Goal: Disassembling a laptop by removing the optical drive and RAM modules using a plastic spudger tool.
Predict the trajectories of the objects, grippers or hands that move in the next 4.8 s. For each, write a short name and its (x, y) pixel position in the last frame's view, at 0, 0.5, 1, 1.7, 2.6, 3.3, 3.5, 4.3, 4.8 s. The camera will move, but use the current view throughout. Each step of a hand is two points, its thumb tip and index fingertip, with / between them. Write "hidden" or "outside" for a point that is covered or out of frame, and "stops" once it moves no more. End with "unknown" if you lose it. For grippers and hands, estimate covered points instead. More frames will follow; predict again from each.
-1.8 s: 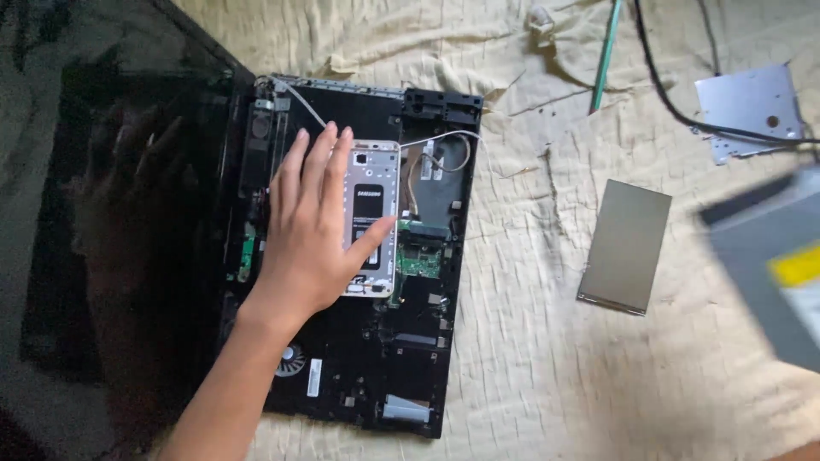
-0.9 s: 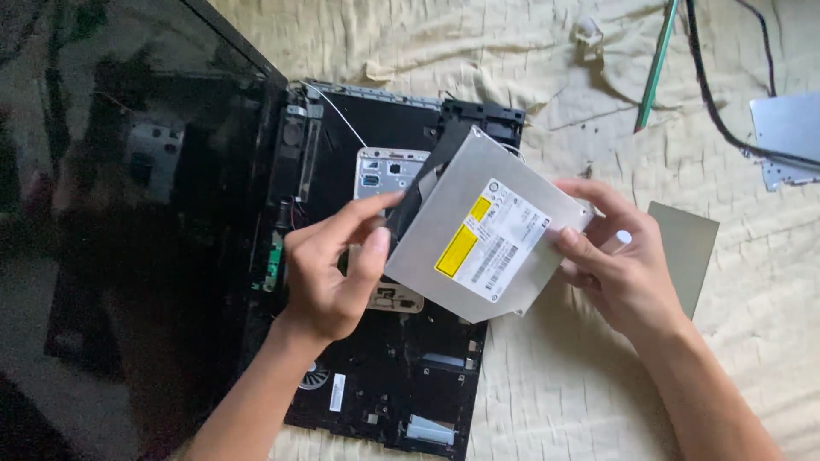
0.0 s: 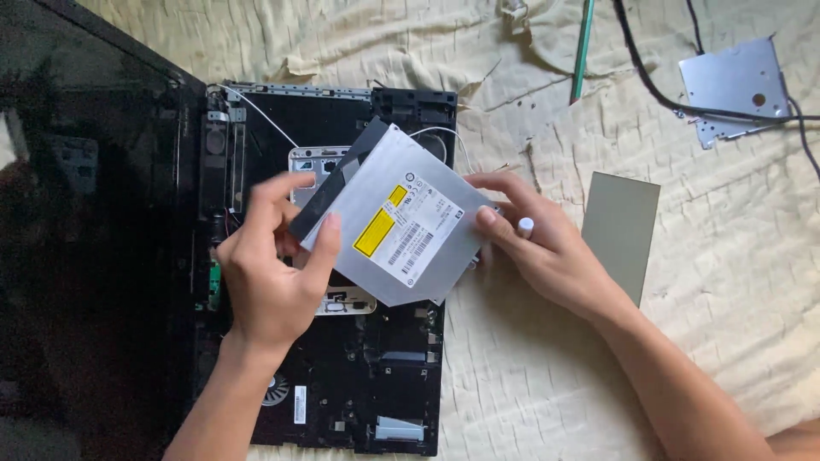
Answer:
white precision screwdriver: (524, 228) (500, 248) (644, 169) (633, 147) (603, 100) (595, 101) (596, 116) (501, 259) (495, 271)
tiny screw: hidden hidden hidden hidden hidden (536, 103) (536, 111) (431, 272) (423, 283)
left hand: (331, 216)/(304, 175) (320, 209)/(293, 178) (324, 214)/(311, 186) (328, 211)/(317, 188) (326, 214)/(315, 188) (329, 213)/(316, 187) (328, 213)/(317, 186) (428, 292)/(409, 266) (420, 283)/(410, 281)
right hand: (479, 215)/(459, 188) (465, 253)/(461, 183) (607, 168)/(573, 173) (628, 142)/(630, 142) (593, 86)/(596, 98) (584, 91)/(584, 94) (581, 115)/(577, 105) (483, 273)/(492, 256) (474, 285)/(482, 268)

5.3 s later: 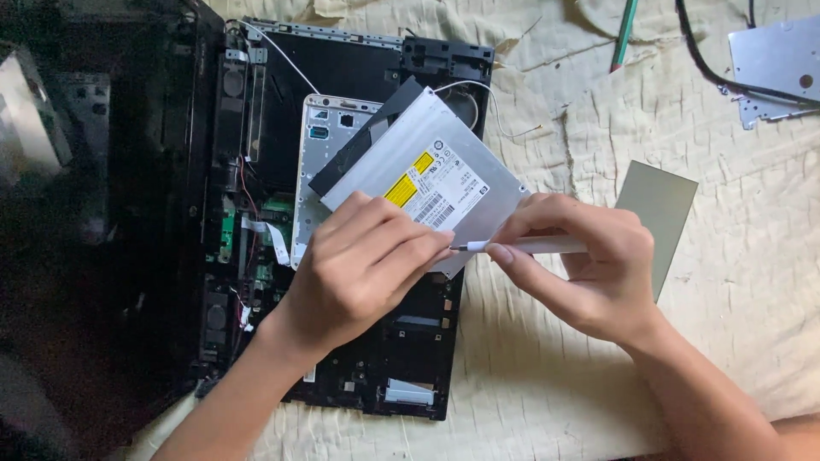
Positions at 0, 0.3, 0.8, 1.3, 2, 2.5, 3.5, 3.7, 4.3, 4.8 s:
white precision screwdriver: (521, 246) (519, 246) (518, 257) (485, 279) (480, 275) hidden hidden hidden hidden hidden
left hand: (446, 244)/(442, 239) (447, 248)/(442, 243) (445, 255)/(425, 216) (438, 235)/(433, 215) (434, 234)/(433, 215) (437, 243)/(436, 215) (432, 251)/(428, 217) stops
right hand: (497, 259)/(507, 244) (495, 260)/(504, 244) (499, 269)/(495, 247) (468, 279)/(461, 263) (469, 271)/(458, 256) (464, 284)/(458, 263) (467, 291)/(434, 246) (447, 307)/(441, 255) (480, 300)/(442, 270) (471, 297)/(444, 269)

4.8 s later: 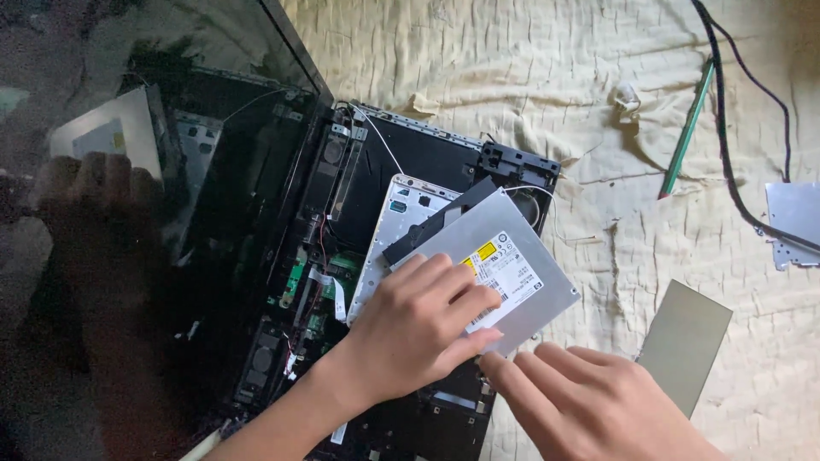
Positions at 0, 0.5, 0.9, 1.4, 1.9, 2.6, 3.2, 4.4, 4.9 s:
white precision screwdriver: hidden (500, 368) hidden hidden hidden hidden hidden hidden (697, 181)
left hand: (490, 330)/(489, 305) (489, 328)/(488, 304) (490, 330)/(490, 303) (489, 330)/(493, 303) (492, 328)/(490, 302) (480, 320)/(515, 276) stops
right hand: (515, 394)/(494, 360) (516, 392)/(494, 368) (526, 400)/(509, 373) (503, 376)/(516, 353) (524, 396)/(503, 369) (531, 402)/(518, 376) (511, 363)/(524, 374) (536, 383)/(512, 357) (655, 182)/(673, 176)

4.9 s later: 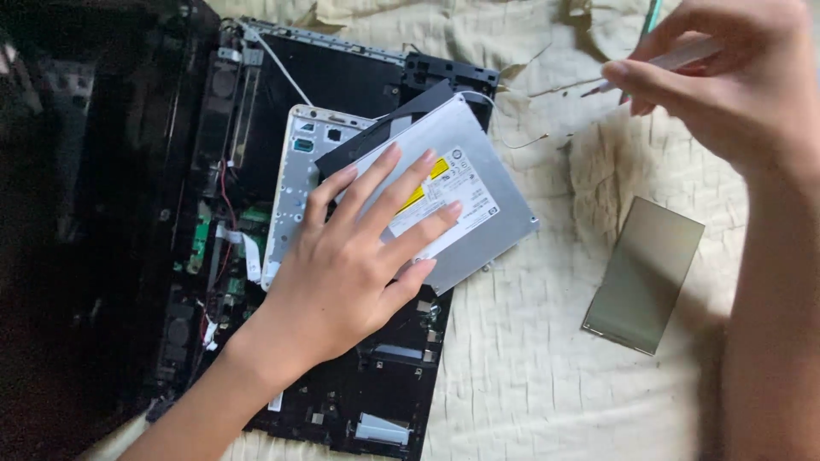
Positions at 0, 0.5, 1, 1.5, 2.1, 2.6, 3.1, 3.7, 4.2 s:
silver optical drive with yellow label: (429, 187) (431, 185) (427, 188) (426, 188) (424, 183) (408, 187) (402, 193) (401, 194) (407, 187)
white precision screwdriver: (656, 67) (639, 59) (651, 64) (498, 50) (538, 56) (446, 150) (440, 154) (441, 154) (433, 147)
tiny screw: hidden (569, 87) (561, 98) (515, 105) (457, 114) (384, 202) (379, 204) (381, 202) hidden
left hand: (430, 260)/(457, 206) (430, 257)/(459, 205) (428, 257)/(454, 204) (429, 263)/(454, 204) (420, 235)/(422, 182) (400, 220)/(381, 185) (388, 211)/(377, 201) (385, 206)/(380, 200) (381, 202)/(375, 194)
right hand: (609, 75)/(630, 64) (597, 68)/(614, 63) (593, 78)/outside (499, 73)/(488, 51) (496, 92)/(509, 65) (433, 185)/(428, 162) (420, 187)/(416, 166) (416, 189)/(417, 164) (406, 189)/(407, 171)

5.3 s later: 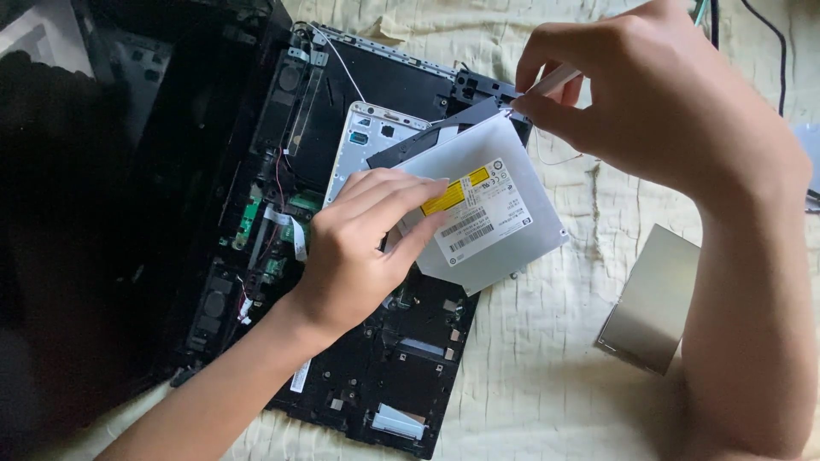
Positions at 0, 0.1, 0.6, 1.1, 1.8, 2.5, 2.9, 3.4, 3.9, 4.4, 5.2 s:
white precision screwdriver: (546, 86) (544, 86) (541, 88) (536, 86) (522, 102) (511, 113) (526, 104) (523, 112) stops
left hand: (441, 217)/(441, 185) (441, 217)/(442, 185) (440, 218)/(441, 186) (430, 214)/(442, 190) (426, 216)/(444, 195) (442, 241)/(467, 204) (443, 245)/(468, 206) (446, 247)/(469, 209) stops
right hand: (537, 103)/(540, 86) (534, 104)/(536, 81) (531, 102)/(531, 79) (551, 83)/(540, 59) (520, 49)/(521, 25) (516, 54)/(521, 56) (535, 89)/(530, 73) (513, 47)/(554, 94) (528, 100)/(523, 88) (537, 81)/(536, 65) (525, 90)/(522, 68)

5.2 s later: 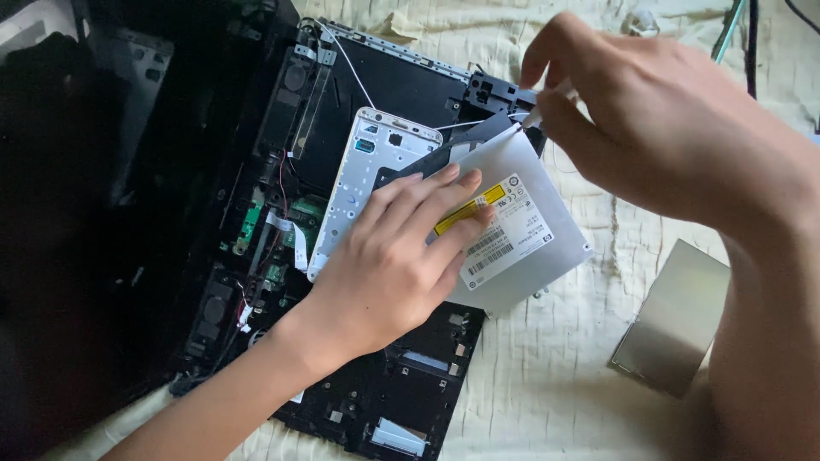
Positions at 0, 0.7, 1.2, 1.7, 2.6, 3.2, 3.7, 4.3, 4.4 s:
white precision screwdriver: (541, 110) (537, 113) (547, 103) (541, 105) (522, 124) (552, 84) (540, 107) (550, 99) (550, 97)
right hand: (548, 91)/(545, 68) (550, 57)/(574, 79) (548, 78)/(551, 72) (546, 88)/(540, 78) (553, 104)/(540, 112) (530, 89)/(536, 58) (538, 109)/(531, 99) (541, 125)/(535, 99) (547, 123)/(533, 102)

